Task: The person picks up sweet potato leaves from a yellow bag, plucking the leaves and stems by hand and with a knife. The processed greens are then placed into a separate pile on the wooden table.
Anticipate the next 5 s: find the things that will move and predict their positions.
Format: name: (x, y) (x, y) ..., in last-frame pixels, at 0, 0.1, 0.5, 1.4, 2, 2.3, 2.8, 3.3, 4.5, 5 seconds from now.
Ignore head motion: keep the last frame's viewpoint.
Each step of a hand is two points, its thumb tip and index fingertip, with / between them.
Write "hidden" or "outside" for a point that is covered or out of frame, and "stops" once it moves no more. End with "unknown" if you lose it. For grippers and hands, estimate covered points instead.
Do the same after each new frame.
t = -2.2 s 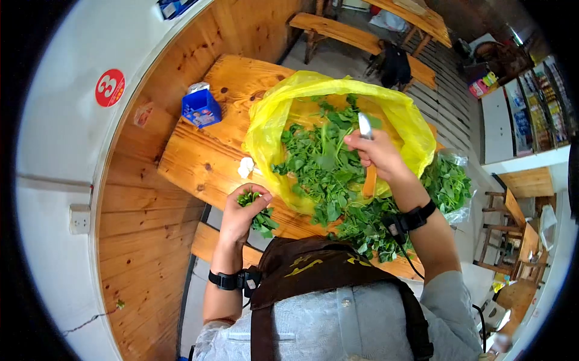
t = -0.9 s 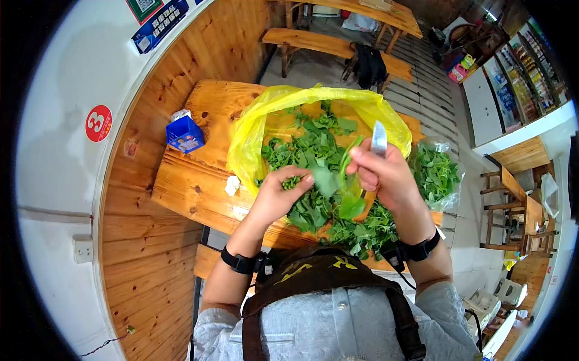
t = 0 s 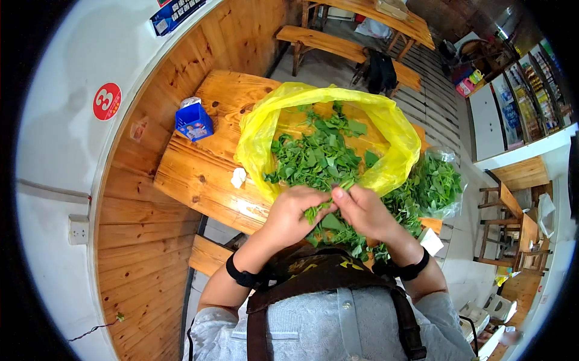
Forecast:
small knife with wooden handle: hidden hidden hidden (381, 171) (383, 179) (391, 179) hidden hidden (370, 192) (372, 235)
bunch of sweet potato leaves: (318, 218) (316, 233) (258, 211) (284, 203) (295, 206) (304, 208) (309, 212) (279, 204) (316, 218) (317, 219)
sweet potato sprig: (335, 199) (330, 215) hidden hidden hidden hidden hidden hidden hidden hidden
sweet potato sprig: hidden hidden hidden (356, 173) (328, 192) (337, 197) (328, 215) hidden hidden hidden
sweet potato sprig: hidden hidden hidden hidden hidden hidden hidden hidden (335, 187) (319, 208)
left hand: (331, 210)/(331, 201) (317, 223)/(324, 215) (259, 198)/(263, 192) (298, 182)/(304, 181) (308, 185)/(316, 186) (324, 189)/(330, 190) (298, 213)/(307, 199) (285, 193)/(285, 186) (335, 205)/(337, 194) (316, 208)/(325, 191)
right hand: (334, 195)/(337, 208) (330, 207)/(338, 234) (352, 222)/(360, 215) (367, 159)/(360, 157) (381, 153)/(371, 169) (386, 158)/(380, 176) (333, 238)/(346, 237) (336, 162)/(343, 155) (348, 193)/(355, 191) (346, 199)/(345, 231)

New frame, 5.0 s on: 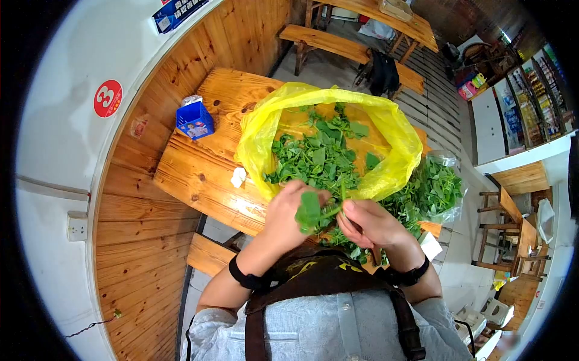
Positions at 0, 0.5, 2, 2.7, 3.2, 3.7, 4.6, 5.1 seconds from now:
small knife with wooden handle: (371, 240) (369, 227) (365, 192) (358, 219) (374, 219) (404, 221) (384, 222) (379, 223)
bunch of sweet potato leaves: (317, 222) (323, 229) (275, 204) (300, 212) (319, 221) (282, 197) (329, 221) (314, 230)
sweet potato sprig: (318, 211) (331, 189) hidden hidden hidden hidden hidden hidden
sweet potato sprig: hidden hidden (332, 171) (327, 204) (347, 213) (400, 239) (370, 232) (366, 224)
left hand: (315, 211)/(325, 194) (321, 217)/(330, 194) (283, 186)/(286, 182) (319, 195)/(323, 191) (339, 212)/(340, 203) (296, 178)/(298, 174) (353, 216)/(350, 208) (331, 193)/(340, 202)
right hand: (346, 203)/(344, 235) (363, 184)/(360, 217) (355, 169)/(350, 165) (345, 202)/(338, 197) (350, 184)/(354, 211) (409, 192)/(401, 227) (368, 187)/(378, 223) (359, 172)/(361, 219)

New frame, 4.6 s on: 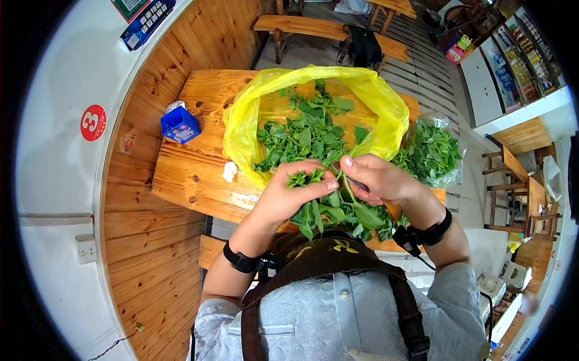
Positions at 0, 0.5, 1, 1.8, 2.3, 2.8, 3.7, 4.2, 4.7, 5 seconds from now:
small knife with wooden handle: (369, 191) (362, 193) (374, 207) hidden hidden hidden (382, 162) (361, 189) (382, 163) (349, 176)
bunch of sweet potato leaves: (309, 199) (293, 210) (275, 207) (232, 213) (219, 214) (227, 205) (276, 214) (286, 211) (281, 199) (293, 205)
sweet potato sprig: (355, 204) (347, 195) (350, 188) hidden hidden hidden hidden hidden hidden hidden
sweet potato sprig: hidden hidden hidden hidden hidden hidden (364, 143) (303, 189) (291, 156) (287, 174)
left hand: (333, 189)/(330, 181) (305, 168)/(316, 176) (287, 163)/(308, 172) (213, 188)/(227, 189) (203, 193)/(215, 195) (219, 190)/(220, 191) (293, 197)/(302, 196) (286, 178)/(304, 177) (297, 178)/(297, 168) (306, 187)/(303, 174)
right hand: (344, 156)/(364, 193) (330, 142)/(343, 192) (345, 129)/(352, 179) (344, 156)/(347, 153) (324, 117)/(333, 113) (294, 128)/(299, 127) (373, 137)/(370, 132) (327, 185)/(325, 174) (363, 165)/(363, 159) (319, 188)/(339, 175)

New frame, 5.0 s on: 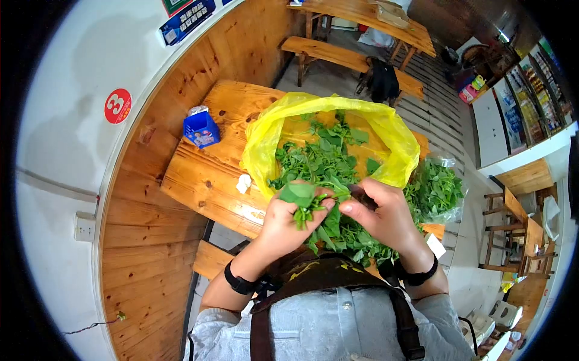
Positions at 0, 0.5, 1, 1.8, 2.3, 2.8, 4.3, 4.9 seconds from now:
small knife with wooden handle: (367, 200) (363, 203) (363, 240) (375, 183) (380, 153) (365, 176) (352, 198) (348, 202)
bunch of sweet potato leaves: (315, 220) (313, 221) (300, 212) (239, 212) (257, 203) (307, 208) (327, 221) (326, 220)
sweet potato sprig: (313, 192) (316, 194) (337, 199) hidden hidden hidden hidden hidden
sweet potato sprig: hidden hidden hidden (327, 135) (358, 123) (327, 172) (335, 211) (331, 205)
left hand: (328, 206)/(327, 194) (330, 211)/(330, 199) (292, 212)/(302, 198) (237, 199)/(235, 200) (263, 191)/(260, 191) (318, 188)/(321, 180) (318, 218)/(332, 209) (320, 213)/(324, 210)
right hand: (340, 208)/(357, 199) (336, 204)/(354, 201) (348, 222)/(360, 246) (329, 145)/(336, 133) (364, 131)/(357, 132) (343, 181)/(341, 162) (336, 199)/(349, 198) (335, 199)/(350, 204)

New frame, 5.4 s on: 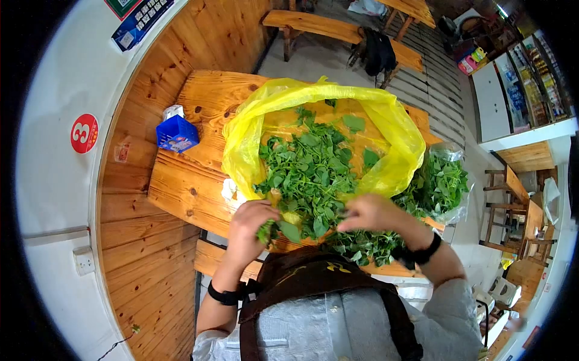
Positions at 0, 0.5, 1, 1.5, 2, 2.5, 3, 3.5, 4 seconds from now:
small knife with wooden handle: (330, 182) (323, 154) (340, 180) (362, 213) (351, 192) (374, 248) (347, 248) (382, 233) hidden
bunch of sweet potato leaves: (273, 231) (244, 239) (240, 233) (223, 242) (225, 247) (266, 247) (291, 259) (278, 268) (297, 281)
clump of leafy greens: hidden (309, 141) (319, 156) hidden hidden hidden hidden hidden hidden
sweet potato sprig: hidden hidden hidden hidden hidden (366, 191) (319, 224) (322, 248) (325, 266)
left hand: (269, 224)/(276, 216) (237, 230)/(240, 224) (236, 220)/(224, 209) (217, 229)/(218, 223) (222, 231)/(220, 223) (278, 232)/(279, 224) (309, 242)/(310, 233) (297, 250)/(299, 247) (310, 268)/(314, 263)
right hand: (340, 230)/(355, 220) (319, 170)/(322, 150) (343, 202)/(331, 166) (356, 221)/(359, 210) (339, 202)/(343, 194) (364, 220)/(349, 216) (322, 246)/(319, 239) (375, 208)/(367, 215) (321, 277)/(348, 264)

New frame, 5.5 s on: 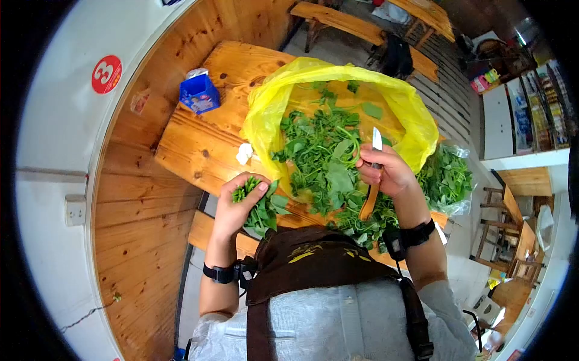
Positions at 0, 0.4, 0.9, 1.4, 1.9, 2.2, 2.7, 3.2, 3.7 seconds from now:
small knife with wooden handle: (375, 171) (394, 185) (397, 191) (375, 190) (356, 245) (365, 213) (374, 178) (389, 172) (411, 162)
bunch of sweet potato leaves: (260, 204) (306, 224) (298, 203) (321, 215) (321, 237) (331, 226) (229, 187) (223, 200) (265, 184)
sweet potato sprig: (342, 168) (357, 170) (335, 186) (345, 199) hidden hidden hidden hidden hidden
sweet potato sprig: hidden hidden hidden hidden hidden hidden hidden (357, 139) (400, 147)
left hand: (267, 185)/(267, 184) (330, 203)/(339, 188) (311, 170)/(318, 156) (338, 199)/(339, 186) (317, 236)/(331, 225) (327, 237)/(341, 226) (222, 171)/(221, 167) (225, 184)/(218, 179) (276, 170)/(268, 163)
right hand: (366, 155)/(364, 161) (382, 172)/(377, 167) (400, 156)/(385, 167) (349, 188)/(360, 187) (338, 234)/(354, 254) (348, 236)/(368, 253) (363, 181)/(369, 178) (355, 147)/(363, 134) (406, 137)/(401, 137)

